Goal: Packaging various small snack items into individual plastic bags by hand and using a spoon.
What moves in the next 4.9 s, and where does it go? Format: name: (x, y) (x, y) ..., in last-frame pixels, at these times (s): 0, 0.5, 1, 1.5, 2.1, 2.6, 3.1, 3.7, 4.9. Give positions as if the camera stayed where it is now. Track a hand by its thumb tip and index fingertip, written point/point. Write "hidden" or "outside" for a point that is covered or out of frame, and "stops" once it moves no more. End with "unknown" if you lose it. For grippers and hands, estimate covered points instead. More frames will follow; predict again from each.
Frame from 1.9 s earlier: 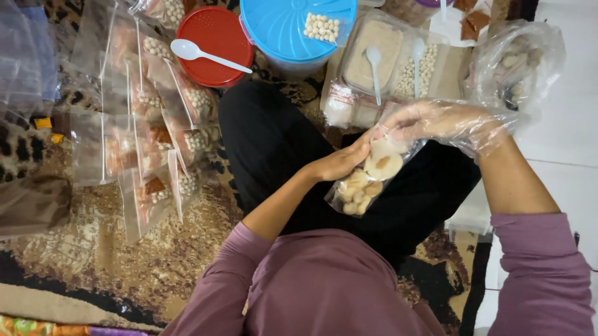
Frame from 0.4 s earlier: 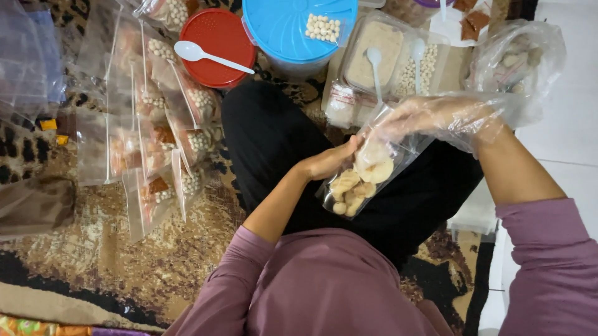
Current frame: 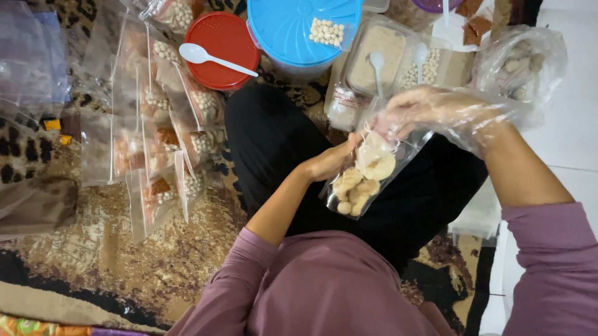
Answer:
clear zip bag of snacks: (371, 170) (369, 166) (363, 180) (369, 169) (368, 160) (359, 149) (360, 154) (366, 161) (362, 158)
small packet of white balls: (327, 33) (327, 33) (327, 33) (327, 33) (327, 33) (321, 31) (351, 15) (389, 111) (380, 144)
small packet of beige powder: (374, 149) (371, 151) (363, 168) (363, 150) (362, 143) (351, 127) (350, 130) (357, 140) (357, 145)
left hand: (353, 133)/(373, 127) (358, 135)/(373, 128) (359, 145)/(370, 137) (370, 169)/(376, 143) (372, 160)/(372, 145) (367, 135)/(364, 127) (363, 141)/(366, 134) (368, 153)/(365, 149) (352, 122)/(369, 108)
right hand: (394, 117)/(380, 125) (382, 130)/(372, 137) (371, 150)/(356, 164) (375, 129)/(367, 143) (377, 93)/(365, 104) (325, 27)/(336, 24) (356, 17)/(358, 11) (390, 95)/(388, 99) (374, 135)/(365, 137)

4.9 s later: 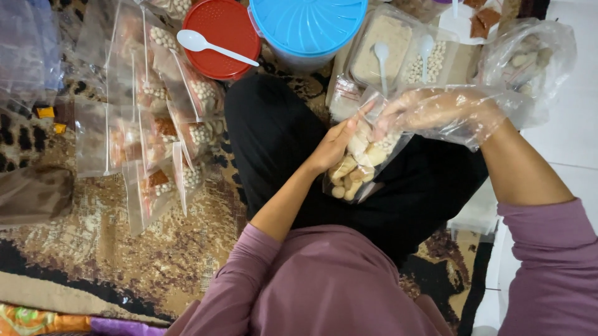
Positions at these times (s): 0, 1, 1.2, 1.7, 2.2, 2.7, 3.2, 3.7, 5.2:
clear zip bag of snacks: (365, 154) (364, 154) (364, 153) (362, 152) (363, 153) (368, 149) (368, 158) (370, 160) (383, 135)
small packet of white balls: (384, 140) (378, 135) (378, 138) (370, 141) (372, 149) (382, 136) (380, 156) (379, 156) (390, 134)
small packet of beige powder: (360, 141) (356, 140) (357, 138) (354, 140) (358, 136) (361, 132) (361, 140) (361, 141) (375, 120)
left hand: (356, 117)/(373, 102) (353, 118)/(368, 102) (354, 115)/(370, 99) (353, 114)/(369, 98) (364, 131)/(367, 97) (374, 156)/(371, 125) (376, 163)/(374, 130) (376, 162)/(375, 126) (386, 158)/(385, 123)
right hand: (379, 131)/(368, 133) (389, 128)/(392, 121) (385, 128)/(388, 129) (379, 128)/(379, 118) (383, 137)/(379, 133) (382, 127)/(384, 124) (384, 132)/(382, 133) (375, 130)/(369, 128) (408, 111)/(409, 112)

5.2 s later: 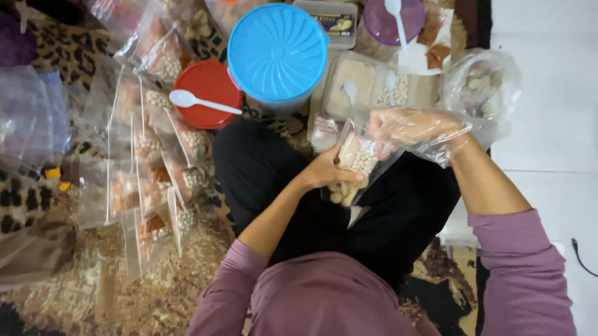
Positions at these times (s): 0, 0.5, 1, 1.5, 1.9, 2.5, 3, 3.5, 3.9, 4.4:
clear zip bag of snacks: (356, 163) (352, 135) (349, 118) (350, 116) (348, 126) (352, 150) (343, 163) (340, 165) (341, 167) (333, 166)
small packet of white balls: (363, 161) (357, 134) (351, 119) (353, 118) (354, 124) (358, 150) (353, 160) (351, 160) (351, 163) (342, 162)
small packet of red-brown seasoning: hidden hidden hidden hidden (452, 64) (392, 107) (373, 147) (365, 146) (361, 135) (347, 160)
small packet of beige powder: (349, 150) (344, 125) (339, 112) (340, 111) (342, 116) (344, 139) (338, 147) (338, 148) (339, 149) (334, 147)
left hand: (362, 184)/(358, 152) (360, 149)/(351, 125) (356, 131)/(348, 116) (356, 122)/(350, 116) (355, 136)/(349, 121) (354, 167)/(352, 142) (349, 177)/(351, 151) (352, 172)/(353, 146) (351, 173)/(355, 152) (345, 166)/(355, 147)
right hand: (372, 140)/(375, 140) (430, 50)/(425, 48) (447, 26)/(450, 29) (431, 18)/(424, 28) (439, 70)/(444, 66) (396, 109)/(385, 97) (378, 143)/(373, 139) (356, 139)/(354, 132) (350, 120)/(353, 111) (349, 161)/(343, 154)

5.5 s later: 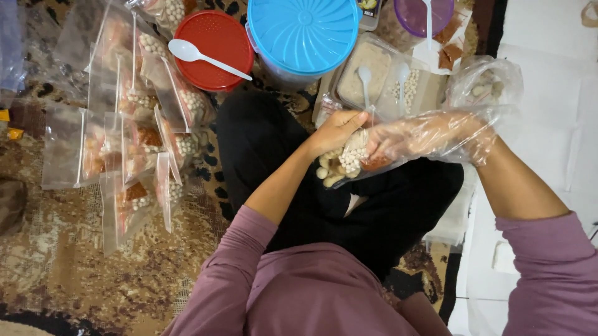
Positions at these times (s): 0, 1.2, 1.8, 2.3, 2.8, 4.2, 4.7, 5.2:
clear zip bag of snacks: (355, 154) (370, 140) (368, 150) (363, 151) (362, 153) (364, 160) (373, 179) (375, 182)
small packet of white balls: (353, 157) (370, 148) (365, 158) (359, 160) (360, 158) (362, 161) (367, 184) (370, 186)
small packet of red-brown seasoning: (376, 161) (390, 148) (390, 154) (385, 155) (384, 151) (388, 151) (391, 175) (394, 177)
small packet of beige powder: hidden (368, 130) (364, 137) (361, 136) (360, 130) (357, 134) (361, 160) (364, 160)
left hand: (367, 113)/(377, 120) (376, 156)/(376, 97) (373, 161)/(377, 116) (372, 157)/(376, 119) (375, 150)/(374, 123) (375, 148)/(373, 123) (378, 177)/(383, 148) (378, 177)/(385, 145)
right hand: (384, 159)/(368, 156) (394, 132)/(389, 129) (396, 138)/(376, 136) (391, 141)/(386, 145) (378, 130)/(378, 132) (444, 91)/(458, 59) (425, 138)/(405, 138) (446, 148)/(417, 134)

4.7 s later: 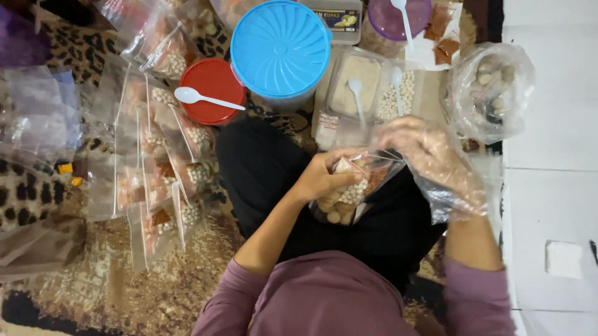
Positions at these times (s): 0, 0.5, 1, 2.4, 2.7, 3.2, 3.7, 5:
clear zip bag of snacks: (353, 184) (353, 186) (344, 184) (350, 182) (352, 182) (356, 180) (360, 177) (362, 174)
left hand: (363, 181)/(365, 153) (359, 182)/(365, 150) (355, 175)/(359, 146) (349, 145)/(354, 147) (343, 142)/(351, 143) (338, 138)/(343, 143) (339, 140)/(343, 147) (357, 156)/(356, 155)
right hand: (387, 138)/(373, 141) (406, 145)/(380, 136) (363, 160)/(365, 153) (375, 147)/(387, 137) (384, 149)/(381, 153) (389, 146)/(385, 160) (396, 143)/(395, 160) (394, 155)/(389, 162)

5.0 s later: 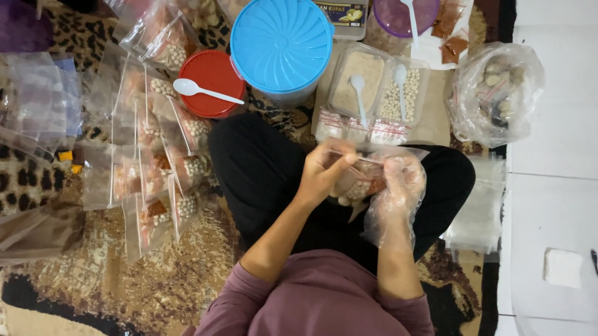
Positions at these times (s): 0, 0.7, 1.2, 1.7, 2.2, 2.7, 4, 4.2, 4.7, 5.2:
clear zip bag of snacks: (359, 175) (361, 175) (361, 175) (360, 173) (370, 166) (360, 156) (369, 162) (371, 170) (376, 160) (377, 163)
small packet of white balls: (358, 189) (357, 189) (359, 189) (358, 186) hidden hidden (370, 171) (367, 181) (373, 170) (370, 170)
small packet of red-brown seasoning: (377, 184) (377, 185) (378, 185) (379, 183) hidden hidden (394, 163) hidden hidden hidden
small packet of beige powder: hidden hidden hidden hidden hidden hidden (354, 162) (353, 163) (364, 148) (362, 150)
left hand: (354, 157)/(353, 156) (359, 161)/(356, 155) (355, 152)/(354, 150) (341, 140)/(345, 145) (362, 145)/(361, 150) (348, 133)/(348, 139) (368, 185)/(365, 166) (366, 182)/(362, 169) (367, 190)/(364, 173) (361, 179)/(352, 161)
right hand: (391, 158)/(386, 165) (392, 162)/(386, 169) (394, 159)/(385, 168) (399, 155)/(390, 161) (377, 161)/(378, 146) (376, 153)/(373, 150) (370, 161)/(383, 158) (376, 150)/(386, 153) (383, 149)/(397, 141) (379, 153)/(395, 147)

